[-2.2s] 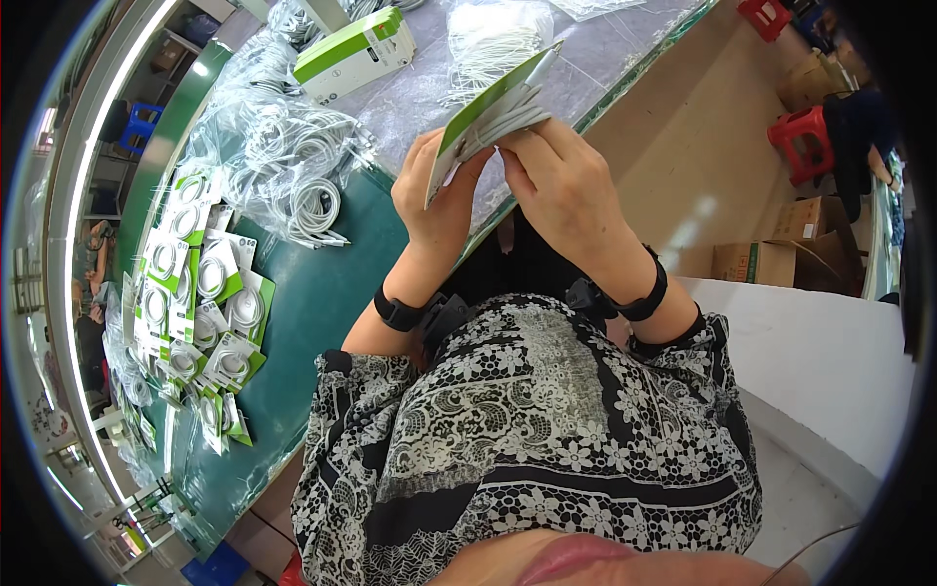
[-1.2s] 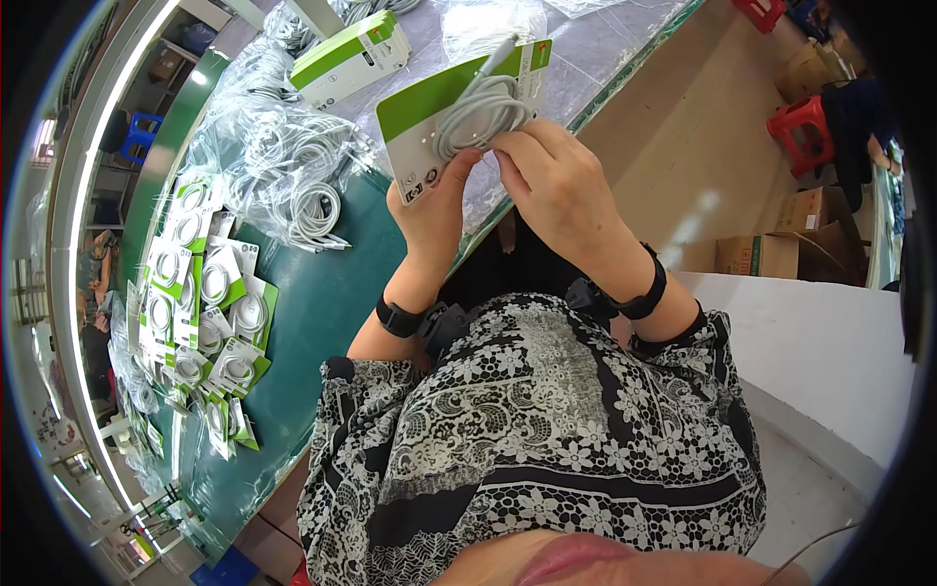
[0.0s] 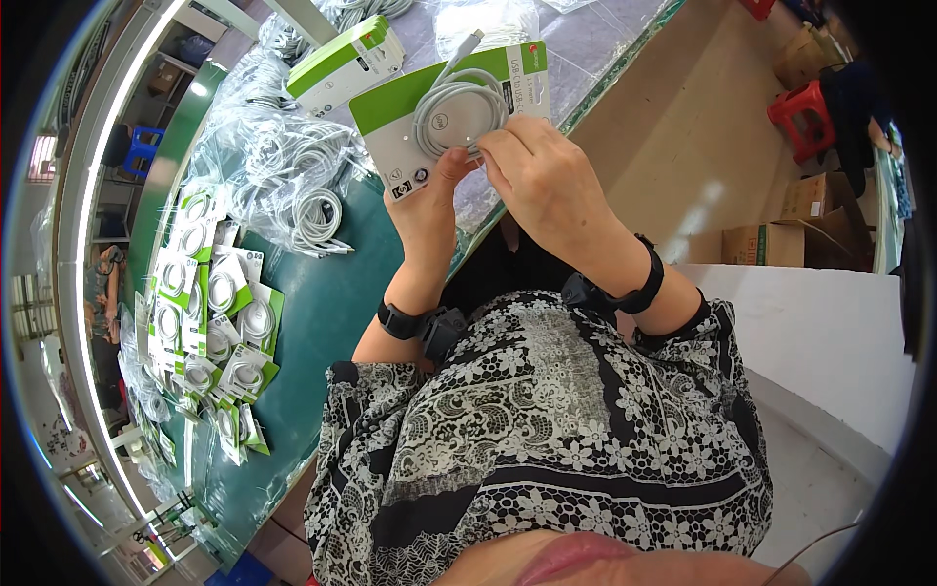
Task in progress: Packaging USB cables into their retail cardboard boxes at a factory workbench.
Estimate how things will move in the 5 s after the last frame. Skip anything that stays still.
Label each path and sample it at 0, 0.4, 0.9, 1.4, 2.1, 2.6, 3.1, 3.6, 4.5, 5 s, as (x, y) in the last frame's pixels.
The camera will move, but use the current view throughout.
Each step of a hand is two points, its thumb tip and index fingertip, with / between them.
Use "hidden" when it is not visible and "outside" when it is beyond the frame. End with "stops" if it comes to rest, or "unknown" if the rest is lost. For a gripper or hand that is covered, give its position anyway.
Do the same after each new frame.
green and white packaging card: (454, 117) (449, 118) (482, 126) (460, 128) (482, 157) (488, 174) (497, 181) (502, 170) (489, 174) (485, 177)
coiled white USB cable: (461, 116) (449, 115) (459, 126) (443, 130) (486, 171) (500, 174) (502, 181) (510, 167) (511, 165) (505, 171)
white zip tie: (474, 155) (476, 157) (474, 176) (478, 179) hidden hidden hidden hidden hidden hidden
left hand: (458, 148)/(437, 128) (447, 147)/(438, 127) (447, 161)/(454, 144) (456, 173)/(447, 146) (440, 169)/(460, 172) (475, 180)/(481, 197) (463, 181)/(468, 203) (482, 190)/(490, 171) (485, 194)/(479, 173) (486, 199)/(477, 176)
right hand: (504, 162)/(500, 151) (508, 135)/(519, 128) (494, 161)/(494, 129) (506, 143)/(488, 135) (528, 125)/(523, 124) (501, 201)/(503, 179) (507, 211)/(503, 193) (529, 198)/(515, 190) (523, 200)/(509, 180) (514, 202)/(505, 146)

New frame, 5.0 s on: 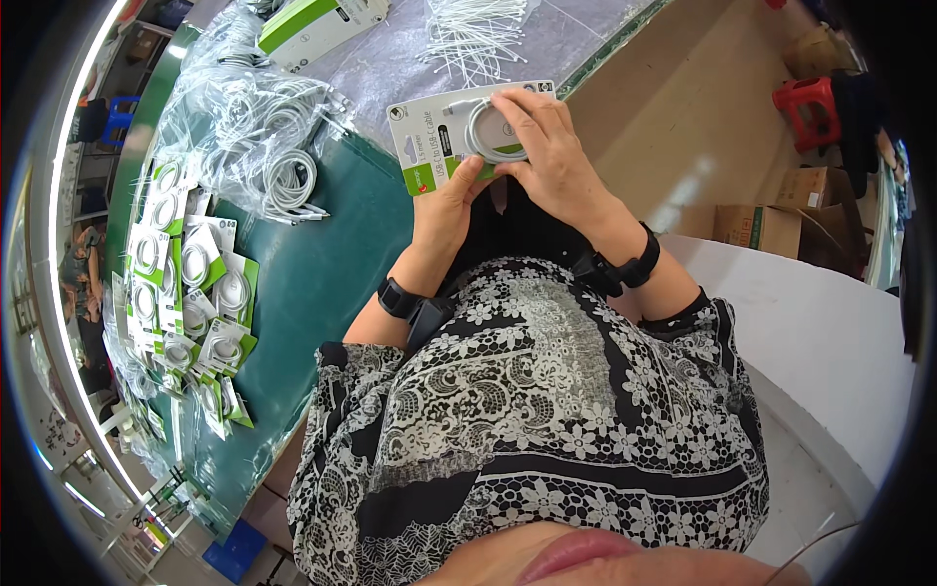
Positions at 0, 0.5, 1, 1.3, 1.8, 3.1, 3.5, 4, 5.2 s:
green and white packaging card: (474, 135) (469, 135) (453, 150) (432, 174) (412, 142) (386, 72) (394, 72) (388, 70) (381, 73)
coiled white USB cable: (496, 129) (488, 128) (472, 141) (450, 170) (430, 135) hidden (372, 90) (365, 94) (359, 96)
white zip tie: hidden hidden hidden hidden (530, 68) (414, 131) stops
left hand: (474, 158)/(465, 132) (463, 155)/(460, 133) (443, 169)/(439, 148) (414, 193)/(407, 169) (393, 174)/(389, 154) (379, 127)/(394, 122) stops
right hand: (505, 162)/(498, 102) (508, 165)/(497, 135) (504, 141)/(496, 132) (503, 53)/(507, 50) (529, 60)/(526, 54) (457, 125)/(450, 120) (447, 135)/(438, 121) (454, 126)/(451, 122) (455, 131)/(452, 127)

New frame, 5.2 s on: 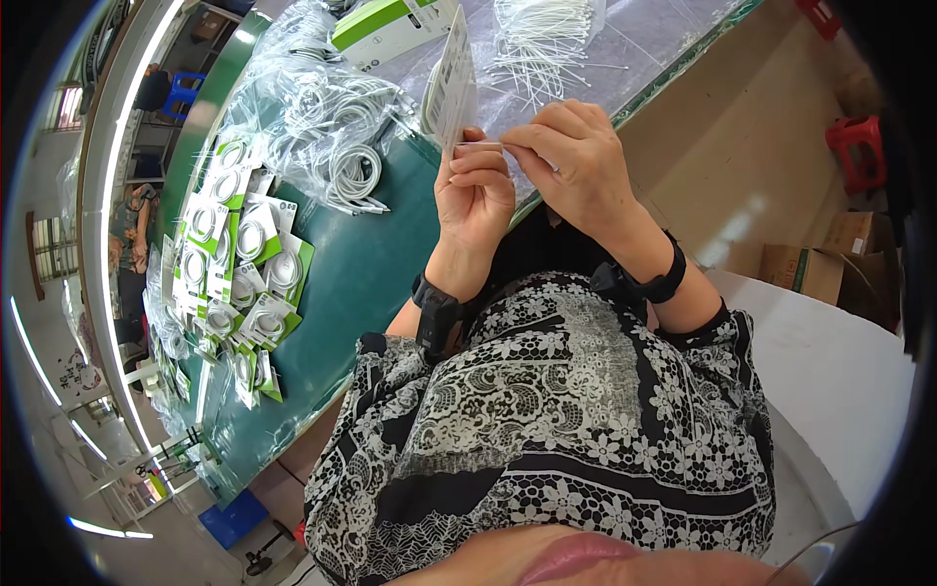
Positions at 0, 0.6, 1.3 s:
green and white packaging card: (451, 84) (454, 84) (522, 103)
coiled white USB cable: (429, 103) (438, 99) (531, 99)
white zip tie: (483, 144) (480, 143) (527, 168)
left hand: (448, 137)/(463, 131) (449, 137)/(465, 129) (483, 134)/(506, 118)
right hand: (518, 146)/(515, 142) (517, 149)/(512, 143) (562, 139)/(559, 114)

